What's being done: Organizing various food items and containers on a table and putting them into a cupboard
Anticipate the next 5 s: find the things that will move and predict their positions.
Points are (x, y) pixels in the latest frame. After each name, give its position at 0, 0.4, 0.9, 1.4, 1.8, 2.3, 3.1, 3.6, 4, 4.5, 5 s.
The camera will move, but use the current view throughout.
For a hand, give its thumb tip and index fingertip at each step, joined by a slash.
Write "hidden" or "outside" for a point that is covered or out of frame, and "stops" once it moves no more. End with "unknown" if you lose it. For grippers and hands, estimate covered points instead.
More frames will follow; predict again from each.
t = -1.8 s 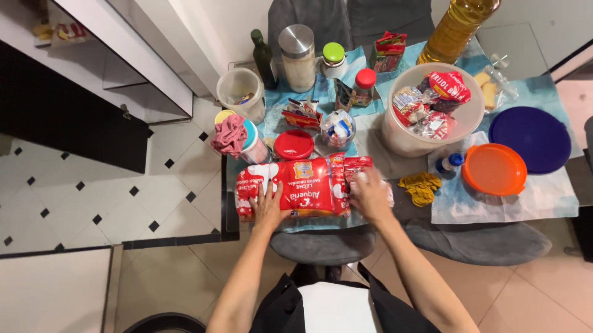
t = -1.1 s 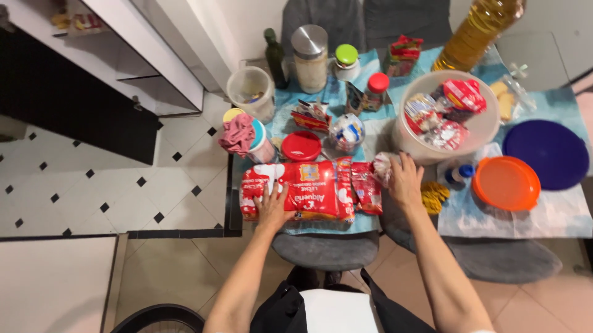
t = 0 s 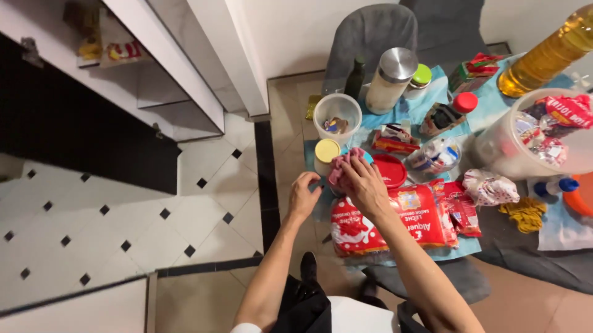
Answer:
pink cloth: (345, 168) (345, 166) (344, 163) (339, 156) (349, 158) (392, 170) (401, 155) (412, 150) (429, 145) (399, 117) (424, 125)
round red lid: (388, 171) (388, 171) (388, 171) (388, 171) (388, 171) (388, 171) (381, 158) (408, 150) (422, 144) (419, 139) (405, 133)
left hand: (320, 188)/(320, 178) (312, 170)/(310, 163) (328, 118)/(324, 116) (331, 114)/(336, 106) (343, 115)/(340, 107) (366, 143)/(375, 133) (363, 146)/(364, 141) (394, 140)/(397, 122) (406, 147)/(419, 139) (380, 150)/(390, 146) (388, 145)/(402, 128)
right hand: (339, 182)/(340, 162) (337, 179)/(340, 163) (349, 173)/(344, 163) (346, 170)/(341, 159) (359, 179)/(358, 160) (387, 173)/(404, 173) (383, 165)/(393, 157) (382, 157)/(438, 145) (420, 169)/(434, 152) (401, 132)/(404, 125) (417, 144)/(426, 131)

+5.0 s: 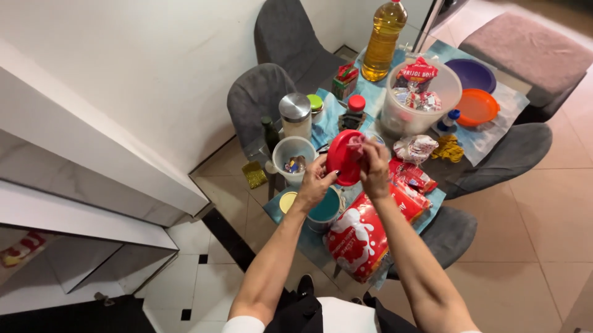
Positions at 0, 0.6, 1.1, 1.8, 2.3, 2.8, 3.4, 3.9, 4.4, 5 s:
pink cloth: (361, 148) (353, 157) (375, 162) (329, 168) (329, 165) (348, 155) (349, 191) stops
round red lid: (347, 157) (340, 164) (288, 146) (297, 161) stops
left hand: (340, 173)/(340, 154) (335, 176)/(333, 161) (272, 154)/(262, 139) (282, 163)/(277, 154) (284, 160)/(277, 144) (287, 156)/(268, 144) (312, 166)/(305, 150) (355, 207)/(352, 192) (400, 257)/(395, 243) (409, 220)/(405, 208)
right hand: (359, 158)/(359, 146) (354, 158)/(351, 154) (387, 169)/(381, 154) (315, 152)/(322, 149) (314, 155)/(321, 151) (352, 143)/(346, 141) (359, 191)/(363, 175) (416, 223)/(419, 211) (454, 235)/(453, 224) (465, 173)/(466, 161)

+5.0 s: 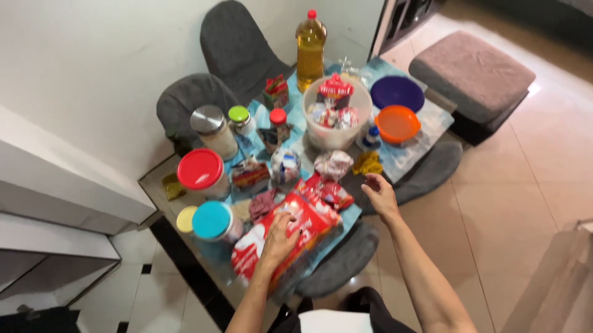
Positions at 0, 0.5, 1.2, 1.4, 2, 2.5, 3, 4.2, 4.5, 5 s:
large dark blue lid: (397, 94) (397, 94) (393, 99) (391, 100) (398, 34) (340, 70) (335, 86) (339, 101) stops
left hand: (299, 232)/(296, 220) (323, 117)/(305, 108) (331, 110)/(316, 94) (331, 111)/(317, 94) (334, 105)/(318, 98) (299, 91)/(289, 90) (309, 97)/(294, 85) (337, 94)/(320, 84) (336, 94)/(318, 85) (339, 97)/(324, 86)
right hand: (362, 186)/(365, 174) (409, 104)/(412, 99) (413, 100)/(426, 97) (420, 103)/(417, 100) (435, 22)/(432, 22) (362, 61)/(354, 54) (371, 96)/(358, 94) (345, 90)/(340, 76) (344, 89)/(339, 75) (353, 74)/(353, 59)

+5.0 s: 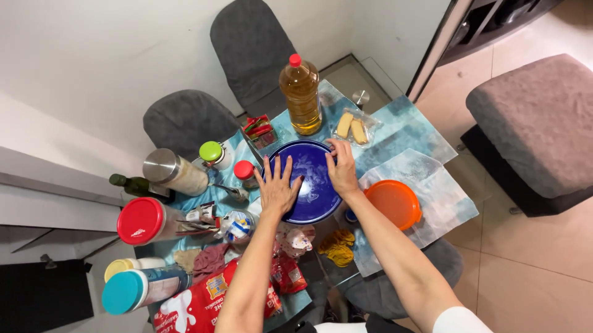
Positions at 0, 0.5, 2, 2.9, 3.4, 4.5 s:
large cooking oil bottle with red cap: (300, 96) (300, 96) (300, 96) (320, 95) (343, 101) (334, 162)
left hand: (302, 178)/(290, 158) (307, 177)/(292, 156) (317, 188)/(302, 164) (318, 184)/(303, 164) (320, 185)/(304, 163) (289, 228)/(291, 209)
right hand: (327, 154)/(327, 139) (321, 159)/(327, 143) (291, 90)/(315, 41) (319, 62)/(323, 58) (350, 53)/(355, 59) (364, 181)/(307, 121)

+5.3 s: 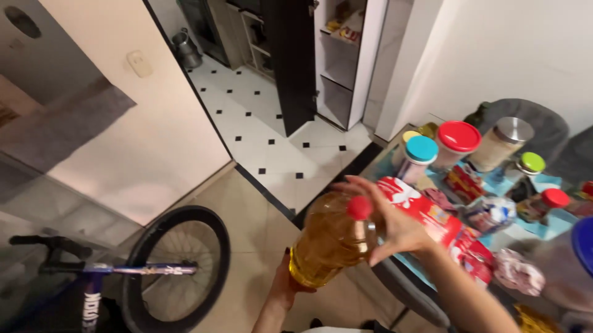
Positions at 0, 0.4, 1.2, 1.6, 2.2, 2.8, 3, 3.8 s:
large cooking oil bottle with red cap: (332, 239) (280, 199) (270, 99) (285, 52) (315, 53) (328, 61) stops
left hand: (287, 246)/(313, 252) (255, 221)/(279, 225) (259, 110)/(253, 101) (286, 52)/(282, 40) (314, 63)/(309, 50) (328, 57)/(326, 53) (329, 58)/(328, 53) (323, 61)/(327, 61)
right hand: (370, 264)/(348, 180) (293, 212)/(287, 163) (264, 96)/(272, 84) (275, 55)/(296, 47) (305, 50)/(323, 36) (329, 64)/(336, 63) (338, 63)/(334, 66) (325, 65)/(329, 68)

